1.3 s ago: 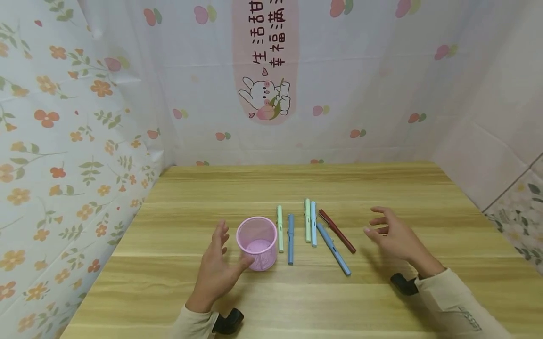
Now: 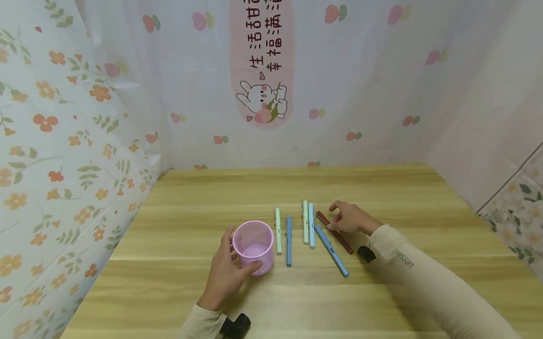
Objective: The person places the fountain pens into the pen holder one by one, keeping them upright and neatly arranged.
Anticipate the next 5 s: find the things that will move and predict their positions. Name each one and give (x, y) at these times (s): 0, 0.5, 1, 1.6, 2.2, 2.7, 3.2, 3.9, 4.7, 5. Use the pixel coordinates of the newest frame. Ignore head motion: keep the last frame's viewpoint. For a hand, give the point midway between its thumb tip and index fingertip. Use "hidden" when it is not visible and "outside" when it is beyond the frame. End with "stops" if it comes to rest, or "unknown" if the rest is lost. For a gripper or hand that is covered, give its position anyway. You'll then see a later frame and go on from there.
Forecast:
dark red fountain pen: (335, 233) (336, 232) (334, 229) (329, 223) (322, 220) (315, 218) (304, 214) (290, 212) (273, 208) (271, 211)
right hand: (332, 221) (332, 222) (331, 218) (327, 211) (320, 208) (313, 203) (306, 196) (295, 193) (282, 190) (279, 192)

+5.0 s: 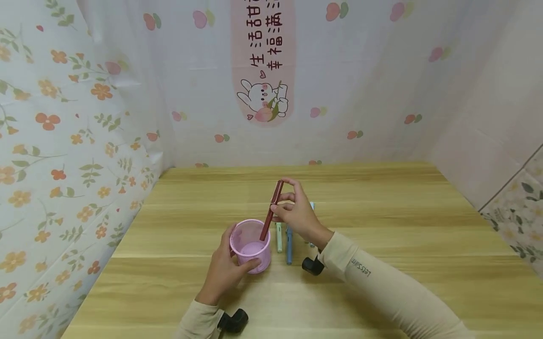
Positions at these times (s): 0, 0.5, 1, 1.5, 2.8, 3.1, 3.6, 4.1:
dark red fountain pen: (271, 210) (268, 214) (255, 234) stops
right hand: (279, 191) (273, 197) (270, 207) (278, 206) (315, 210) (319, 215) (322, 225) (322, 231)

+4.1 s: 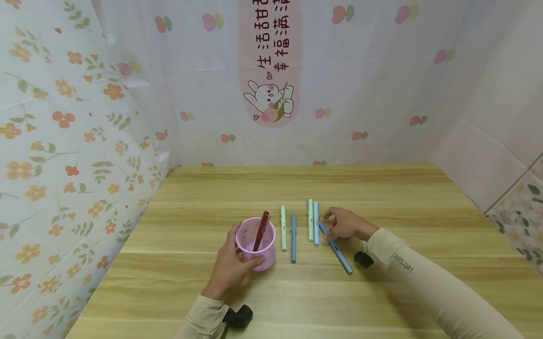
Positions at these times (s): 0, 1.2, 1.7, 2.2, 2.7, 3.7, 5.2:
blue fountain pen: (336, 249) (335, 243) (331, 239) (329, 234) (324, 229) (316, 223) (295, 216)
right hand: (327, 230) (328, 227) (326, 221) (323, 216) (321, 211) (316, 204) (300, 196)

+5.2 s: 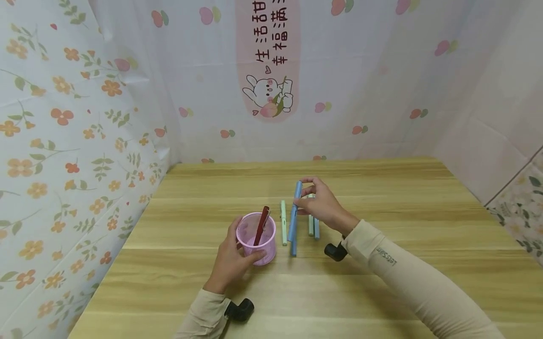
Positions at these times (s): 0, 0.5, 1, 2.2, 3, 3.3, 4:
blue fountain pen: (294, 211) (287, 210) (281, 207) (264, 227) stops
right hand: (299, 191) (293, 189) (291, 186) (282, 199) (295, 194) (301, 194) (314, 198)

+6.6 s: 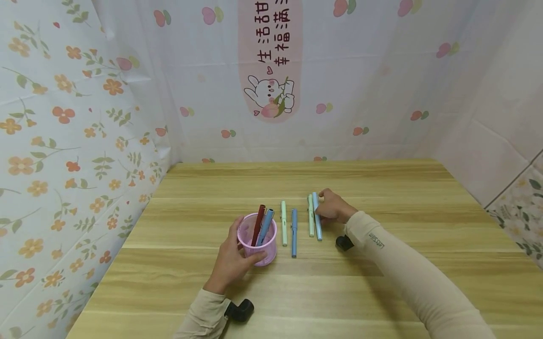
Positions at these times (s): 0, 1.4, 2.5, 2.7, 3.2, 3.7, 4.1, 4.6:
light blue fountain pen: (317, 216) (308, 208) (296, 207) (295, 207) (287, 207) (282, 208) (280, 208) (269, 234)
right hand: (321, 204) (311, 195) (300, 190) (299, 190) (296, 190) (291, 190) (287, 193) (289, 195)

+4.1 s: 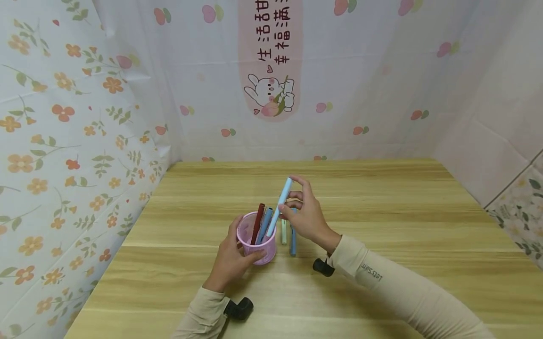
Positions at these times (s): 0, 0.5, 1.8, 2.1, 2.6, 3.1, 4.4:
light blue fountain pen: (279, 207) (269, 233) stops
right hand: (287, 192) (288, 194) (307, 192) (308, 195) (311, 203) stops

